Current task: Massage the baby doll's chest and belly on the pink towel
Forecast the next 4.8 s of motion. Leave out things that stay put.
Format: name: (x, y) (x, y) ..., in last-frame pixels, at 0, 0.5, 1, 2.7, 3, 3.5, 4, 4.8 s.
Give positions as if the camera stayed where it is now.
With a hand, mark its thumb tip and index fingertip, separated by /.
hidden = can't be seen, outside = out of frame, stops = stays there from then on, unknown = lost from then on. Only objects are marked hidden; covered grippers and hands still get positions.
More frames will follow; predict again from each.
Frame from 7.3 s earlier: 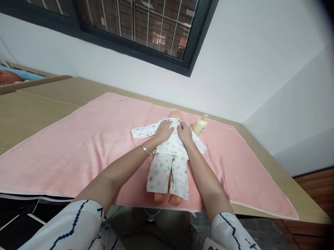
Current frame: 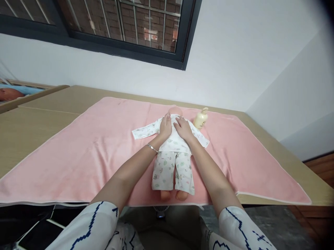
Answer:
left hand: (168, 114)/(171, 113) (165, 116)/(168, 114) (169, 120)/(172, 117) (176, 124)/(174, 125) (173, 123)/(171, 121) (174, 123)/(171, 120) (178, 126)/(179, 126) (174, 124)/(175, 123)
right hand: (175, 124)/(175, 119) (173, 124)/(174, 119) (174, 124)/(173, 119) (181, 121)/(178, 120) (177, 124)/(176, 127) (179, 122)/(179, 118) (179, 123)/(177, 122) (175, 127)/(176, 123)

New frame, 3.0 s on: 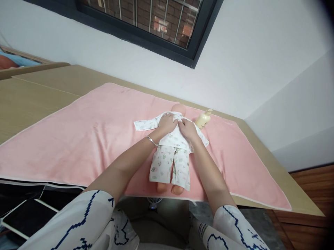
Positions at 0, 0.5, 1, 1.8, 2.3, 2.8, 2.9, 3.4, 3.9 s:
left hand: (176, 119)/(174, 117) (177, 120)/(174, 116) (180, 123)/(181, 123) (177, 120)/(178, 119) (177, 124)/(177, 123) (176, 120)/(174, 114) stops
right hand: (180, 121)/(179, 123) (182, 120)/(182, 116) (182, 120)/(179, 119) (178, 124)/(179, 119) (182, 122)/(181, 116) (179, 123)/(179, 116) (180, 124)/(179, 115) (183, 122)/(179, 115) (186, 118)/(184, 113)

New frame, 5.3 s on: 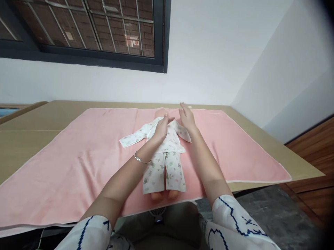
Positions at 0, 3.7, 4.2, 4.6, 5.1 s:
left hand: (165, 114)/(175, 119) (150, 137)/(143, 101) (175, 127)/(173, 110) (156, 120)/(156, 116) (156, 125)/(156, 121)

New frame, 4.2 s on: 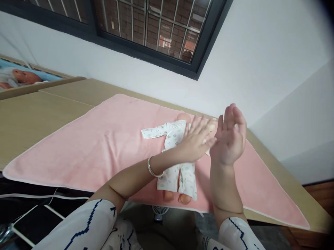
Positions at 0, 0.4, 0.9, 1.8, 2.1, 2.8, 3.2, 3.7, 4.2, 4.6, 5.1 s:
baby doll in white patterned pajamas: (175, 142) (181, 150) stops
left hand: (214, 135)/(212, 117) (182, 121)/(181, 117) (179, 126)/(179, 122) (178, 127)/(179, 122) (178, 127)/(179, 123) (178, 127)/(180, 124) (178, 127)/(179, 124) (178, 128)/(180, 125) (181, 125)/(180, 126) stops
right hand: (233, 125)/(232, 107) (190, 122)/(186, 118) (183, 127)/(184, 124) (183, 128)/(185, 123) (182, 129)/(182, 125) (185, 128)/(187, 123) (185, 128)/(186, 123) (184, 128)/(186, 123) (185, 128)/(184, 127) stops

